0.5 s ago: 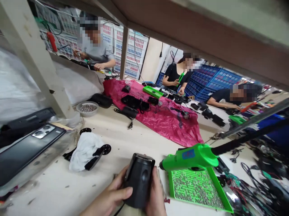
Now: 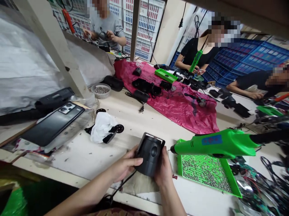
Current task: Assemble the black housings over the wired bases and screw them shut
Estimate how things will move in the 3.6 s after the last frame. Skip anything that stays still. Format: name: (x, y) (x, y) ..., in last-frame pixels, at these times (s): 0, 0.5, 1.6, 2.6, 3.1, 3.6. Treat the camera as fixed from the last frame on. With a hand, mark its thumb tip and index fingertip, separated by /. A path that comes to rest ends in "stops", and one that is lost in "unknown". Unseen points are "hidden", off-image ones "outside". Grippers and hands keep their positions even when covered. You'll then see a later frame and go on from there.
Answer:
black housing with power cord: (149, 155) (153, 155) (144, 177) (142, 161) (141, 163) (140, 164)
green electric screwdriver: (214, 145) (214, 145) (214, 145) (206, 140) (273, 191) outside
left hand: (142, 161)/(147, 145) (149, 168)/(150, 146) (136, 175)/(150, 153) (142, 160)/(144, 147) (144, 163)/(142, 142) (144, 163)/(145, 145)
right hand: (164, 145)/(152, 143) (163, 154)/(170, 141) (162, 174)/(159, 160) (210, 150)/(188, 131) (252, 189)/(219, 150) outside/(238, 167)

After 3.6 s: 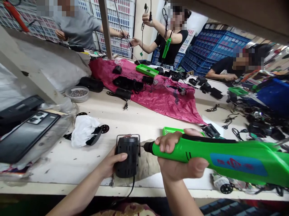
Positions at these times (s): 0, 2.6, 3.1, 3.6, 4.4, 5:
black housing with power cord: (127, 157) (130, 152) stops
green electric screwdriver: (221, 157) hidden (166, 177) (173, 166) (203, 171) (193, 161)
left hand: (128, 154)/(131, 139) (134, 149)/(131, 140) (131, 146)/(129, 139) (133, 147)/(129, 139) (129, 147)/(128, 139) (132, 148)/(128, 139)

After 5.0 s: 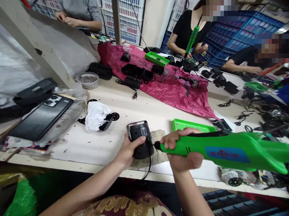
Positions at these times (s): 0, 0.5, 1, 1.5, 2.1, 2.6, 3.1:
green electric screwdriver: (219, 151) (243, 164) (251, 156) (233, 150) (242, 155) (240, 156) (237, 159)
left hand: (145, 135)/(139, 127) (148, 137)/(139, 128) (144, 136)/(139, 131) (145, 136)/(136, 126) (146, 138)/(137, 126) (147, 138)/(139, 127) (141, 141)/(134, 130)
right hand: (199, 157)/(183, 135) (207, 163)/(190, 140) (224, 161)/(200, 132) (210, 160)/(189, 136) (214, 166)/(192, 142) (213, 164)/(191, 141) (209, 168)/(190, 140)

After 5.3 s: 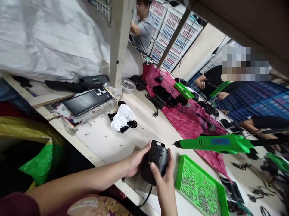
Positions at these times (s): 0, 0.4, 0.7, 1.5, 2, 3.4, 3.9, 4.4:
black housing with power cord: (156, 163) (148, 168) (149, 169) (148, 161) (149, 162) (150, 164) (151, 164) (150, 160)
left hand: (152, 141)/(161, 151) (148, 142)/(160, 156) (148, 144)/(160, 157) (142, 139)/(154, 147) (143, 140)/(153, 150) (145, 142)/(154, 153) (146, 142)/(155, 152) (149, 152)/(156, 152)
right hand: (153, 161)/(169, 149) (154, 151)/(154, 143) (155, 154)/(158, 147) (144, 160)/(162, 147) (145, 163)/(163, 149) (148, 163)/(163, 149) (150, 161)/(163, 150) (191, 170)/(202, 161)

